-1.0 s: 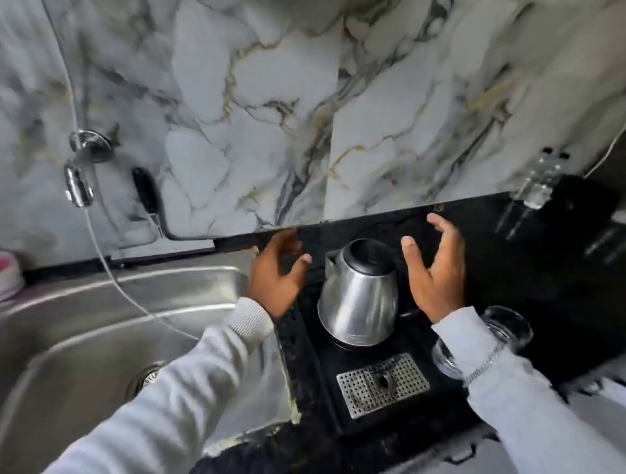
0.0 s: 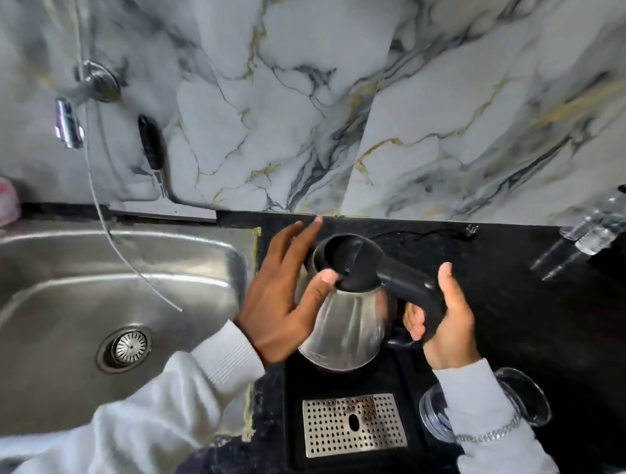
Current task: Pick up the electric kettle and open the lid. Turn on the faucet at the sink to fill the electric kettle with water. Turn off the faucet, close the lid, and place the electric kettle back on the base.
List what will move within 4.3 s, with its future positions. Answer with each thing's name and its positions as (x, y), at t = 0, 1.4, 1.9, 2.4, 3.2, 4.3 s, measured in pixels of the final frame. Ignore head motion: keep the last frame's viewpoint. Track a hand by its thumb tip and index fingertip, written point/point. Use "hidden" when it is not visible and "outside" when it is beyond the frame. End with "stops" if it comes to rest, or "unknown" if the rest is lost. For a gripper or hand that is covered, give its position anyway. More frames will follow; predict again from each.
stainless steel electric kettle: (344, 308) (102, 215) (77, 208) (76, 213) (42, 234) (331, 325)
chrome faucet handle: (67, 124) (67, 124) (78, 137) (79, 137) (68, 128) (68, 128)
left hand: (332, 270)/(322, 220) (49, 118)/(59, 117) (67, 138)/(80, 136) (68, 138)/(76, 133) (47, 172)/(72, 154) (292, 268)/(315, 267)
right hand: (440, 263)/(419, 320) (209, 236)/(193, 269) (143, 186)/(142, 225) (151, 189)/(131, 220) (157, 208)/(149, 247) (430, 277)/(412, 314)

